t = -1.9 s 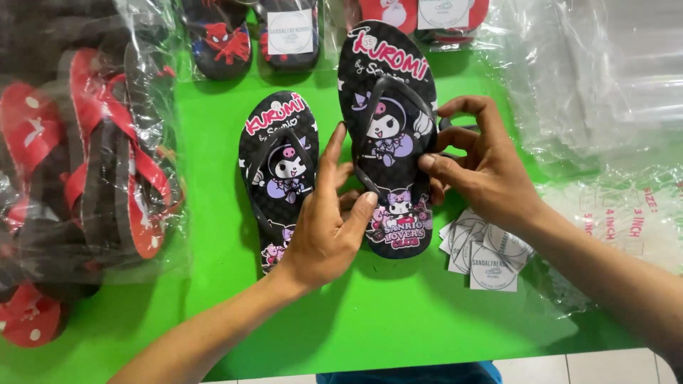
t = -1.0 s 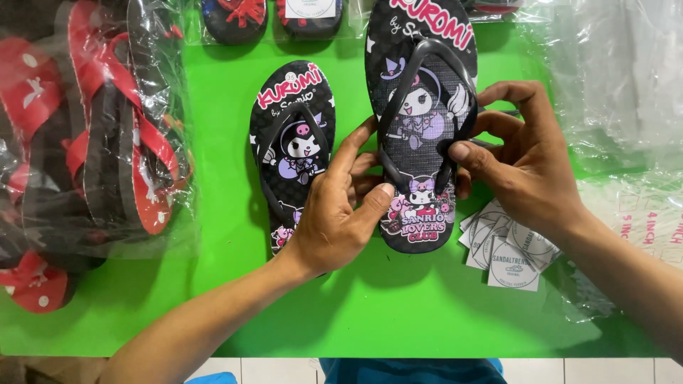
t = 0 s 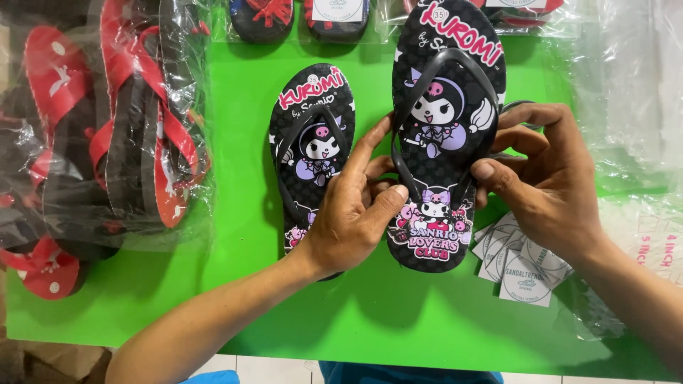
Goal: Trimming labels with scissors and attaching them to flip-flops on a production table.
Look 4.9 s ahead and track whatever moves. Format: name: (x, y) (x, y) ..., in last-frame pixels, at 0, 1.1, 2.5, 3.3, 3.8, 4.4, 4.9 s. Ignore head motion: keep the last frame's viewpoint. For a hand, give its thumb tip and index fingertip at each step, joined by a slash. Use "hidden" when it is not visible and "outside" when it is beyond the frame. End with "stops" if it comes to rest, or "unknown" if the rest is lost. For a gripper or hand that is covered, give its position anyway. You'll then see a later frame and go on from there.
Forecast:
black Kuromi flip-flop: (442, 132) (452, 159) (464, 152) (500, 195) (498, 138) (473, 174) (496, 197)
left hand: (403, 189)/(391, 120) (438, 217)/(434, 146) (448, 225)/(443, 143) (433, 231)/(445, 176) (375, 189)/(362, 163) (377, 257)/(397, 210) (425, 251)/(415, 244)
right hand: (480, 169)/(507, 130) (502, 174)/(505, 149) (462, 230)/(498, 182) (642, 122)/(573, 68) outside (550, 159)/(579, 121) (457, 264)/(491, 194)

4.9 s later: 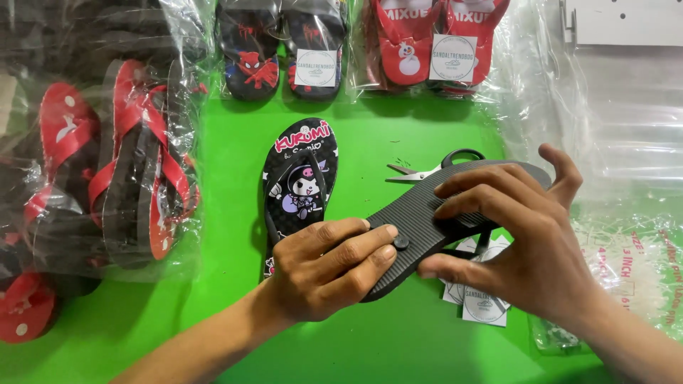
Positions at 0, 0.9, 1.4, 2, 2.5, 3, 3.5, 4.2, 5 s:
black Kuromi flip-flop: (443, 219) (422, 225) (402, 239) (398, 228) (397, 207) (366, 209) (354, 209) stops
black Kuromi flip-flop: (298, 205) (298, 205) (298, 205) (298, 205) (298, 205) (296, 215) (355, 226) (354, 257) (344, 222)
left hand: (391, 263)/(383, 258) (354, 245)/(362, 243) (371, 243)/(381, 224) (360, 223)/(375, 216) (371, 275)/(363, 229) (328, 170)/(289, 155) (348, 160)/(374, 175) (354, 217)/(374, 153) (316, 164)/(317, 167)
right hand: (420, 278)/(442, 219) (423, 244)/(424, 240) (423, 246)/(423, 244) (420, 230)/(417, 225) (416, 181)/(407, 181) (349, 195)/(340, 191) (408, 197)/(420, 87) (398, 219)/(373, 176) (380, 189)/(383, 116)

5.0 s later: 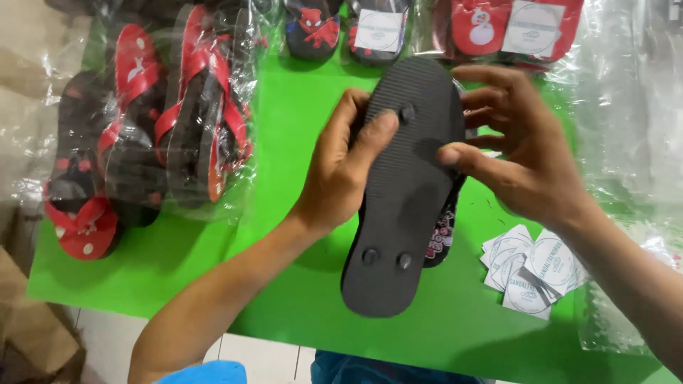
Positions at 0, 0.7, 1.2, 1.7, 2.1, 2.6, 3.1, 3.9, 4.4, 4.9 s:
black Kuromi flip-flop: (403, 187) (380, 150) (400, 140) (408, 145) (420, 123) (486, 104) (542, 152) (472, 220) (465, 206) (430, 212)
left hand: (389, 119)/(384, 126) (315, 89)/(329, 89) (345, 103)/(324, 67) (362, 113)/(327, 72) (389, 140)/(336, 73) (448, 209)/(434, 173) (441, 212)/(420, 205) (439, 206)/(412, 221) (418, 184)/(408, 109) (405, 170)/(396, 208)
right hand: (446, 157)/(459, 80) (451, 215)/(429, 183) (480, 205)/(457, 158) (497, 186)/(461, 147) (476, 197)/(462, 147) (471, 206)/(488, 148) (462, 194)/(462, 163) (487, 222)/(503, 193) (491, 198)/(502, 177) (451, 221)/(470, 206)

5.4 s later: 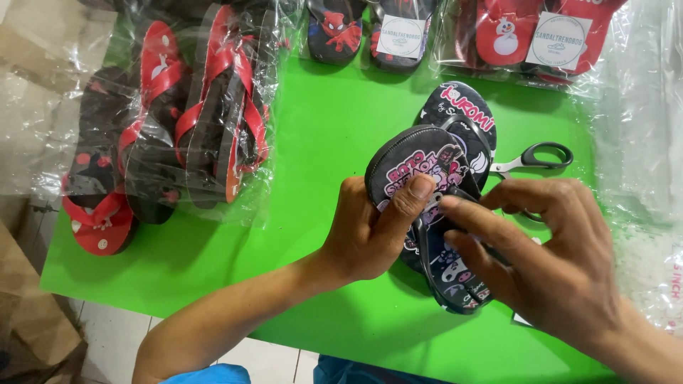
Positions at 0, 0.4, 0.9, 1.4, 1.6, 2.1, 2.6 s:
black Kuromi flip-flop: (435, 217) (434, 213) (437, 208) (503, 157) (436, 155) (385, 200) (380, 163)
left hand: (424, 181)/(408, 217) (418, 178)/(397, 215) (405, 170)/(382, 212) (332, 127)/(360, 122) (344, 170)/(367, 139) (423, 223)/(410, 151) (402, 178)/(382, 121)
right hand: (452, 233)/(454, 204) (462, 257)/(452, 262) (460, 245)/(496, 172) (550, 122)/(523, 92) (400, 146)/(388, 128) (375, 169)/(364, 138) outside

